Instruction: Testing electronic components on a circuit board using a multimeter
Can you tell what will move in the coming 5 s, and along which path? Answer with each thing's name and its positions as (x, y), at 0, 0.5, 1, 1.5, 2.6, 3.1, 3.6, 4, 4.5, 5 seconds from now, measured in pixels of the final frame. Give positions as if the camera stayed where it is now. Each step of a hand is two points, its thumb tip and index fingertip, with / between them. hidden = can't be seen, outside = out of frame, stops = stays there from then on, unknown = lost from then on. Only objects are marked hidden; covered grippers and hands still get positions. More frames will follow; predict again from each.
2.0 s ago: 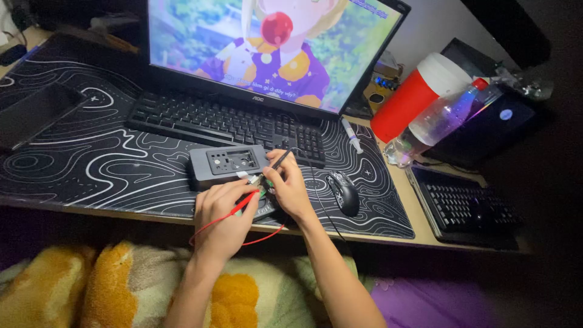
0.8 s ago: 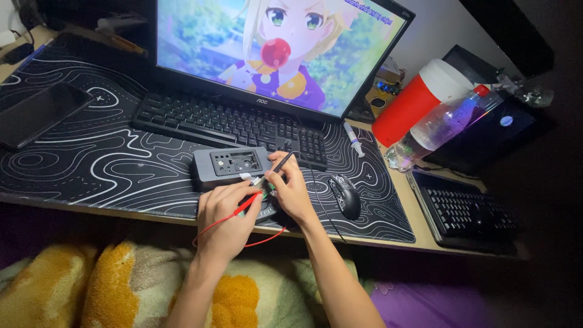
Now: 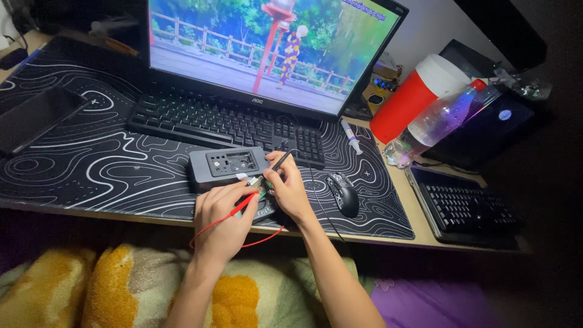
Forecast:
right hand: (265, 172)/(270, 178) (264, 171)/(269, 177) (260, 172)/(266, 175) (259, 171)/(270, 170) (257, 171)/(264, 157) (257, 172)/(259, 156) (258, 171)/(257, 155) stops

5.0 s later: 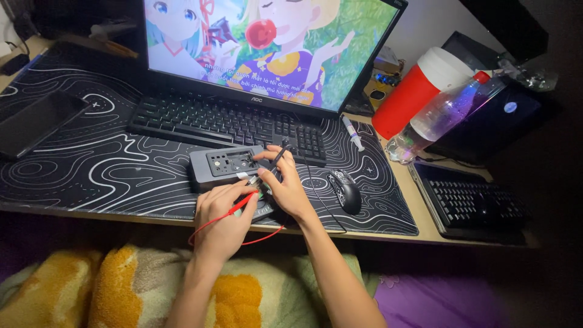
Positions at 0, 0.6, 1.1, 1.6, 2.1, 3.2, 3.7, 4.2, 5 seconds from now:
right hand: (259, 171)/(254, 157) (259, 171)/(255, 155) (260, 172)/(266, 178) stops

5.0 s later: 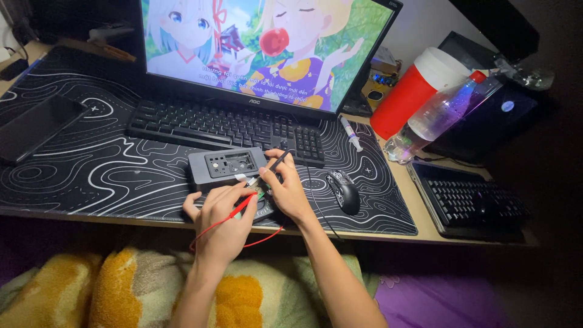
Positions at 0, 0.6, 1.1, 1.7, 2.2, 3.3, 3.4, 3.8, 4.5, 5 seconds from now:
red multimeter probe: (242, 206) (248, 207) (251, 209) (261, 209) stops
black multimeter probe: (276, 164) (284, 166) (284, 166) (292, 165) stops
gray open device casing: (227, 167) (239, 168) stops
small green circuit board: (258, 189) (263, 190) (266, 189) (272, 189) stops
black multimeter: (264, 210) (270, 209) (273, 209) (279, 208) stops
left hand: (255, 197)/(254, 195) (260, 199)/(259, 197) (263, 200)/(262, 196) (271, 201)/(270, 197) stops
right hand: (261, 170)/(266, 177) (268, 173)/(272, 181) (269, 173)/(274, 180) (277, 172)/(281, 180) stops

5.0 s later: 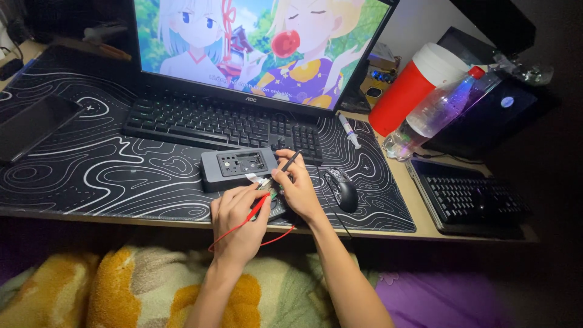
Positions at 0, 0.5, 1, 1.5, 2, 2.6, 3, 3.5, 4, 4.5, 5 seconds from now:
right hand: (272, 172)/(277, 179) (276, 169)/(279, 177) (281, 165)/(283, 173) stops

